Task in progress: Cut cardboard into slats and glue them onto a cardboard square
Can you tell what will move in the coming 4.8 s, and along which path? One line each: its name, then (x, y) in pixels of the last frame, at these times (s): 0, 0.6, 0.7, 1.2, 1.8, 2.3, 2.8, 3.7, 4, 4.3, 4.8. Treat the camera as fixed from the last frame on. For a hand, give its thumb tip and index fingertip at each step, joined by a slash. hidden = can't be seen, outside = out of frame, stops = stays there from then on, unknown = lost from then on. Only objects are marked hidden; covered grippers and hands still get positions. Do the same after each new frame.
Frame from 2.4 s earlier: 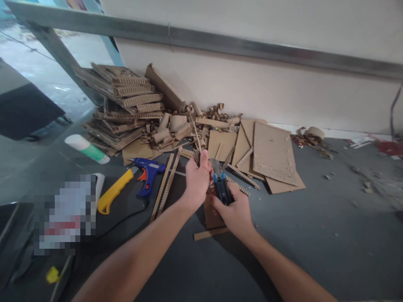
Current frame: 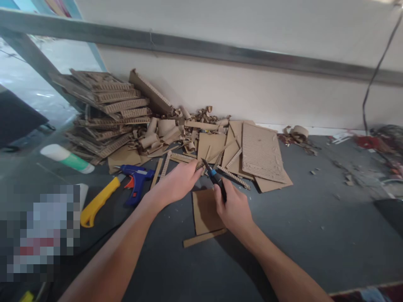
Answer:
blue and black utility knife: (215, 179) (213, 180) (213, 181) (214, 179) (211, 180) (211, 180) (210, 183) (207, 183) (205, 185) (205, 186) (209, 184)
bundle of corrugated cardboard slats: (199, 166) (196, 165) (196, 165) (200, 168) (199, 167) (198, 168) (199, 170) (195, 171) (194, 172) (196, 173) (181, 156)
left hand: (204, 169)/(199, 176) (200, 167)/(195, 175) (199, 168)/(195, 175) (201, 173)/(197, 178) (199, 174)/(195, 175) (197, 170)/(192, 180) (196, 176)/(193, 178) unknown
right hand: (217, 187)/(216, 181) (215, 189)/(214, 184) (215, 189)/(214, 185) (216, 188)/(216, 184) (214, 190)/(214, 186) (214, 191)/(214, 192) (212, 194)/(214, 197) (210, 194)/(211, 196) (209, 196)/(209, 200) (209, 195)/(209, 199) (211, 193)/(212, 196)

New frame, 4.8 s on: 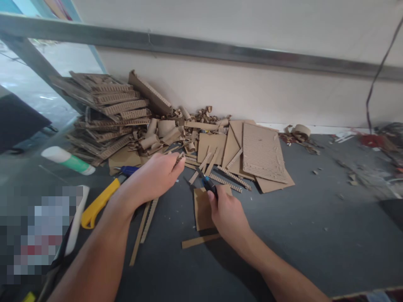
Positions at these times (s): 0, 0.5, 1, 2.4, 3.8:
blue and black utility knife: (209, 185) (213, 181) (214, 182) (240, 161) (226, 157)
bundle of corrugated cardboard slats: (180, 158) (165, 159) (170, 168) (152, 152) (182, 176)
long corrugated cardboard strip: (151, 214) (151, 214) (157, 205) (119, 187) hidden
left hand: (184, 160)/(173, 175) (170, 164)/(162, 174) (175, 173)/(165, 180) (163, 141)/(162, 164) (206, 164)/(191, 181)
right hand: (212, 194)/(213, 197) (209, 191)/(213, 197) (206, 193)/(213, 194) (244, 168)/(244, 168) (211, 160)/(218, 162)

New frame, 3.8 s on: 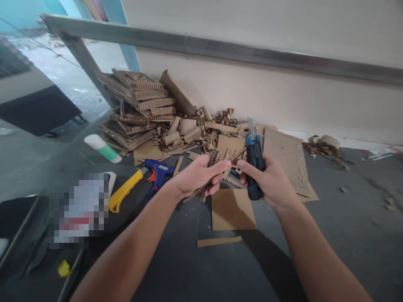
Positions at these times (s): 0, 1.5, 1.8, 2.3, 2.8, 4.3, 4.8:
blue and black utility knife: (254, 159) (248, 161) (249, 161) (247, 161) (247, 161) (248, 159) (234, 164)
bundle of corrugated cardboard slats: (208, 174) (216, 181) (212, 180) (214, 177) (214, 178) (219, 168) (204, 156)
left hand: (234, 164)/(216, 179) (242, 182)/(236, 183) (234, 181)/(229, 185) (237, 179)/(233, 179) (238, 181)/(232, 181) (233, 170)/(219, 181) (218, 156)/(206, 166)
right hand: (238, 161)/(242, 164) (233, 160)/(237, 162) (235, 159)/(237, 162) (233, 158)/(236, 162) (233, 159)/(236, 162) (236, 156)/(236, 160) (233, 170)/(238, 176)

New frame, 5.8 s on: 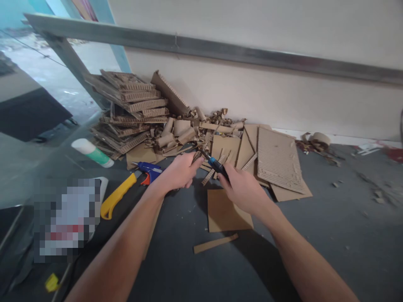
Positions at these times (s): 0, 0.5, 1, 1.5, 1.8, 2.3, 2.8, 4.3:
blue and black utility knife: (217, 166) (216, 167) (214, 169) (214, 169) (213, 171) (212, 171) (213, 172) (232, 165)
bundle of corrugated cardboard slats: (196, 157) (195, 156) (195, 159) (196, 158) (196, 156) (198, 159) (198, 158) (173, 173)
left hand: (206, 159)/(199, 168) (205, 157)/(197, 165) (204, 159)/(195, 170) (205, 158)/(197, 170) (201, 157)/(195, 168) (202, 163)/(195, 172) (205, 161)/(197, 173) (181, 177)/(170, 187)
right hand: (221, 175)/(224, 178) (219, 176)/(222, 178) (217, 180)/(219, 183) (218, 181)/(219, 184) (218, 183)/(219, 188) (214, 181)/(215, 183) (216, 184)/(219, 188) (233, 172)/(235, 179)

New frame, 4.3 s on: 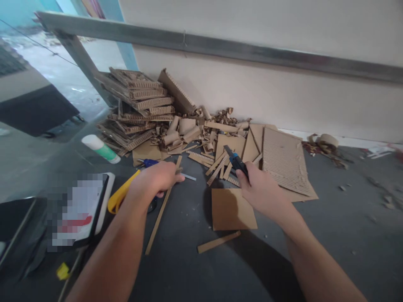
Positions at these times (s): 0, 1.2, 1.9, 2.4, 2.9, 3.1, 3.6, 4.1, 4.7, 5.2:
blue and black utility knife: (237, 164) (236, 171) (251, 162) (248, 164) (248, 164) (249, 164) (247, 165) (245, 163) (247, 161) (251, 147)
bundle of corrugated cardboard slats: (178, 170) (203, 158) (213, 164) (217, 173) (218, 173) (219, 173) (218, 171) (219, 169) (220, 164) (204, 157)
long plain cardboard strip: (163, 206) (219, 198) (235, 157) (235, 157) (236, 155) (238, 155) (236, 154) (235, 152) (236, 149) hidden
left hand: (186, 174)/(175, 184) (225, 153)/(207, 171) (239, 163)/(228, 176) (247, 177)/(232, 181) (247, 182)/(232, 183) (247, 182)/(233, 182) (246, 180)/(231, 181) (242, 179)/(226, 182) (237, 169)/(228, 178) (217, 160)/(206, 166)
right hand: (238, 172)/(240, 178) (219, 177)/(223, 169) (234, 161)/(240, 160) (233, 160)/(238, 163) (233, 159)/(238, 163) (235, 158)/(238, 162) (233, 160)/(236, 163) (233, 159)/(235, 163) (234, 158)/(238, 160) (244, 156)/(249, 166)

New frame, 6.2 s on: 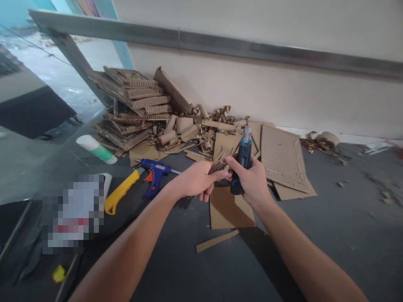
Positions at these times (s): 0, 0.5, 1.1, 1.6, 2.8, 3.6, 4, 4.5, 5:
blue and black utility knife: (243, 159) (245, 156) (231, 163) (224, 165) (222, 167) (219, 167) stops
bundle of corrugated cardboard slats: (215, 169) (212, 165) (203, 156) (200, 156) (199, 155) (198, 155) (199, 156) (200, 157) (196, 152)
left hand: (233, 173)/(224, 180) (227, 166)/(215, 177) (217, 158)/(209, 165) (210, 155)/(202, 166) (210, 155)/(200, 167) (209, 155)/(203, 163) (208, 156)/(201, 163) (210, 158)/(203, 167) (207, 154)/(202, 158)
right hand: (228, 156)/(232, 159) (236, 150)/(236, 158) (228, 169)/(237, 175) (224, 174)/(231, 177) (223, 176)/(228, 182) (221, 176)/(225, 181) (219, 177)/(222, 183) (217, 175)/(220, 181) (216, 177)/(222, 185)

